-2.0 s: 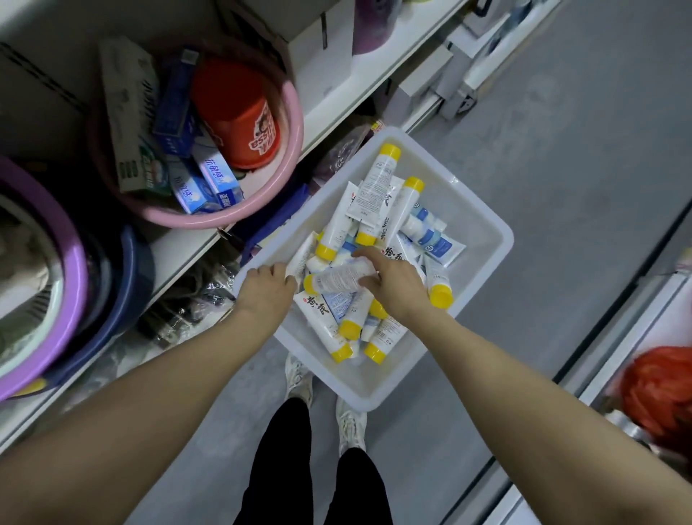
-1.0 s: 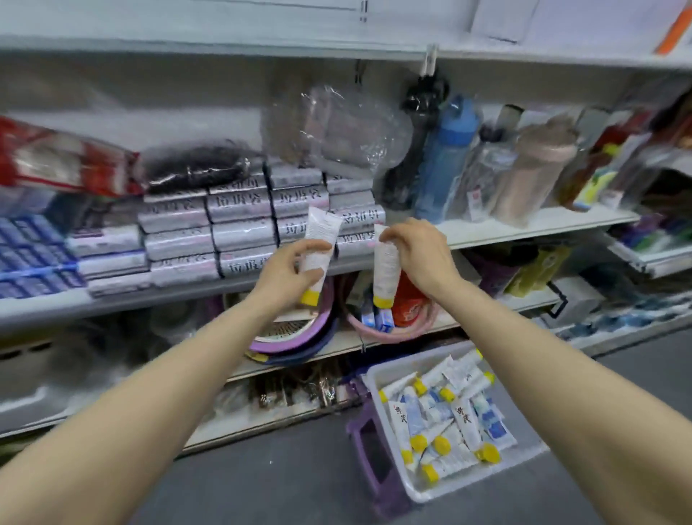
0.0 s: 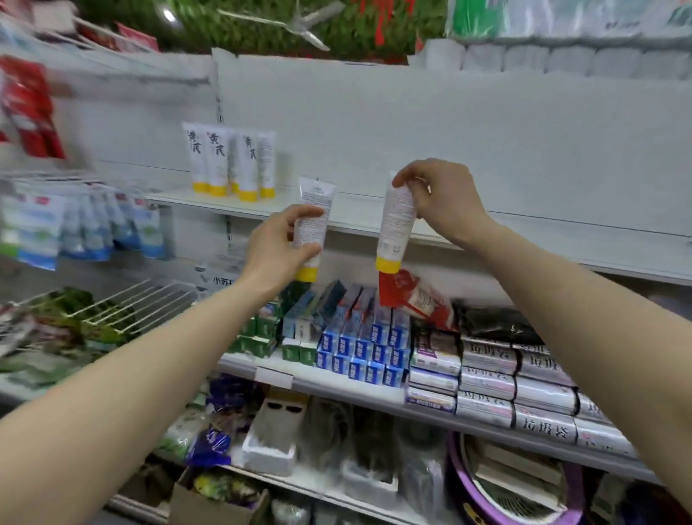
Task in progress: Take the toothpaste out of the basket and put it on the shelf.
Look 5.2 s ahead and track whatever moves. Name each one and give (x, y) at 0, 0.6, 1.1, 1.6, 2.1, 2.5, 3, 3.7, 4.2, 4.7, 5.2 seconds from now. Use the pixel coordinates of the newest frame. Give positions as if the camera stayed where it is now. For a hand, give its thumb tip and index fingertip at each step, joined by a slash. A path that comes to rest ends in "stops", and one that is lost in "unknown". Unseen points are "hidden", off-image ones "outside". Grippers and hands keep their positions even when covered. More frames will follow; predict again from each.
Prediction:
white tube with yellow cap: (311, 228) (276, 175) (278, 175) (278, 174) (280, 170) stops
white tube with yellow cap: (396, 223) (327, 167) (301, 171) (300, 170) stops
left hand: (321, 246)/(322, 211) (288, 180)/(285, 153) (285, 181)/(285, 156) (285, 181)/(285, 154) (279, 167)/(278, 139) (323, 216)/(330, 185) (517, 333)/(532, 298) outside outside outside outside
right hand: (417, 181)/(398, 184) (342, 134)/(325, 137) (308, 139)/(297, 140) (303, 152)/(298, 141) (323, 152)/(313, 132) (387, 221)/(380, 199) (609, 376)/(599, 343) outside outside outside outside

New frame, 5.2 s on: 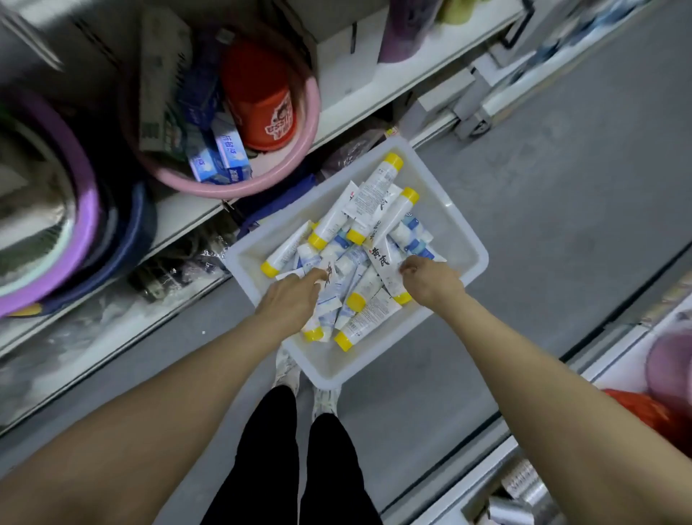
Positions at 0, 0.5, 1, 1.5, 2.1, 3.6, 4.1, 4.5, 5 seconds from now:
white tube with yellow cap: (316, 290) (195, 253) hidden hidden hidden hidden hidden hidden hidden
white tube with yellow cap: (426, 266) (318, 232) hidden hidden hidden hidden hidden hidden hidden
left hand: (315, 284)/(324, 273) (174, 310)/(199, 262) unknown
right hand: (412, 270)/(404, 270) (331, 240)/(291, 220) unknown

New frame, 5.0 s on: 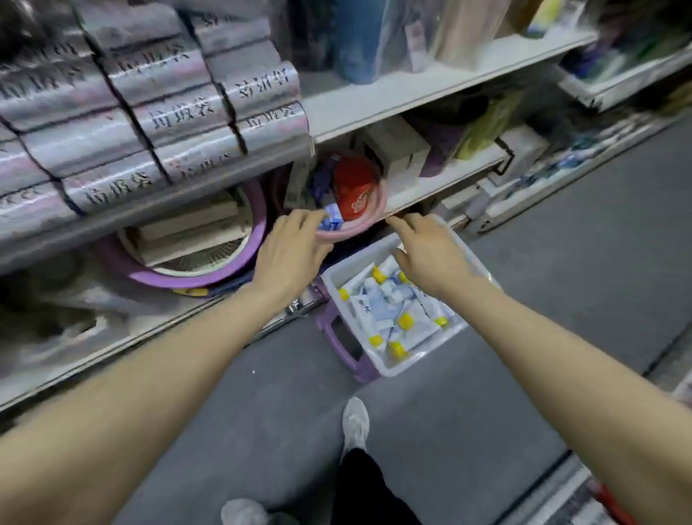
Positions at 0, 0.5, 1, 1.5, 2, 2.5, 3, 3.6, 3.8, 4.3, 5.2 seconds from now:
white tube with yellow cap: (365, 322) (365, 322) (369, 313) (377, 314) (359, 299) (135, 286) hidden hidden hidden hidden hidden
white tube with yellow cap: (432, 310) (432, 310) (427, 295) (419, 299) (399, 273) (214, 225) hidden hidden hidden hidden hidden
left hand: (328, 246)/(325, 214) (375, 310)/(371, 284) (381, 322)/(370, 292) (377, 314)/(377, 295) (353, 303)/(360, 275) (142, 290)/(140, 243) unknown
right hand: (395, 251)/(393, 220) (434, 304)/(434, 288) (427, 303)/(422, 292) (431, 309)/(417, 298) (402, 277)/(391, 265) (221, 245)/(205, 219) unknown

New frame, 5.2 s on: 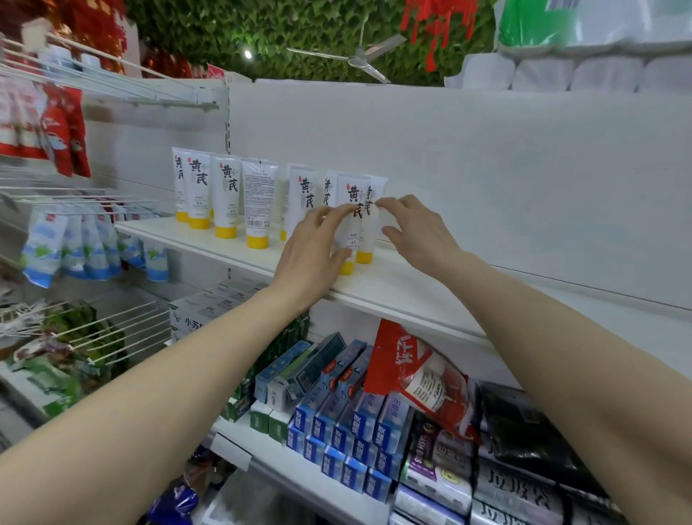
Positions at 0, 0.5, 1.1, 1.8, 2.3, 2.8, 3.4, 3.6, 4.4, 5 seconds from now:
white tube with yellow cap: hidden hidden hidden hidden hidden hidden outside outside outside (433, 400)
white tube with yellow cap: hidden hidden hidden hidden hidden outside hidden hidden outside (621, 498)
left hand: (347, 247)/(353, 203) (372, 326)/(374, 277) outside outside unknown
right hand: (387, 225)/(378, 201) (460, 331)/(457, 292) outside unknown

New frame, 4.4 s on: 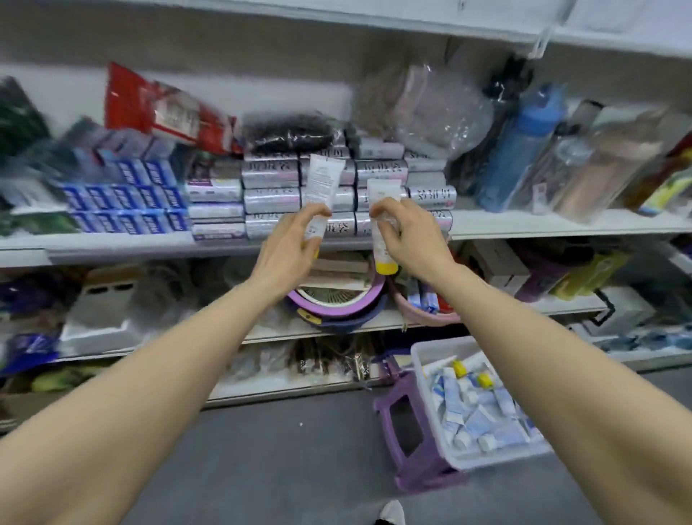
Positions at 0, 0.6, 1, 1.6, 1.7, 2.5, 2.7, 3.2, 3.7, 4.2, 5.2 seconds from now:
white tube with yellow cap: (319, 197) outside outside outside outside outside stops
white tube with yellow cap: (384, 225) (175, 7) outside outside outside outside stops
left hand: (318, 241)/(330, 215) (38, 29)/outside outside outside outside outside outside (234, 97)/(226, 43) (410, 225)/(413, 195) (480, 332)/(483, 312) (466, 371)/(480, 367)
right hand: (382, 222)/(374, 215) outside outside outside outside outside outside (302, 97)/(297, 63) (464, 240)/(463, 220) (538, 342)/(534, 329) (523, 369)/(507, 352)

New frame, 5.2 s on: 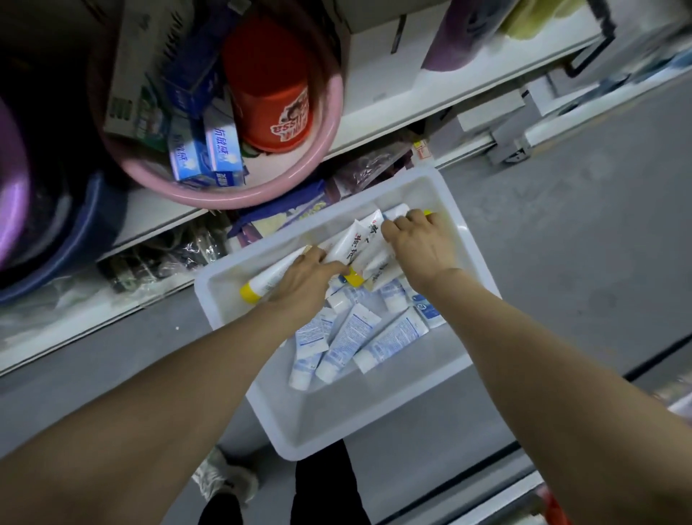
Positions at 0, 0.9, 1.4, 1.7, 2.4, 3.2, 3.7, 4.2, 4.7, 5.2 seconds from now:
white tube with yellow cap: (339, 252) outside hidden hidden hidden hidden hidden hidden hidden hidden
white tube with yellow cap: (398, 225) outside hidden hidden hidden hidden hidden hidden hidden hidden
left hand: (320, 286)/(346, 266) outside unknown
right hand: (419, 257)/(393, 227) outside unknown

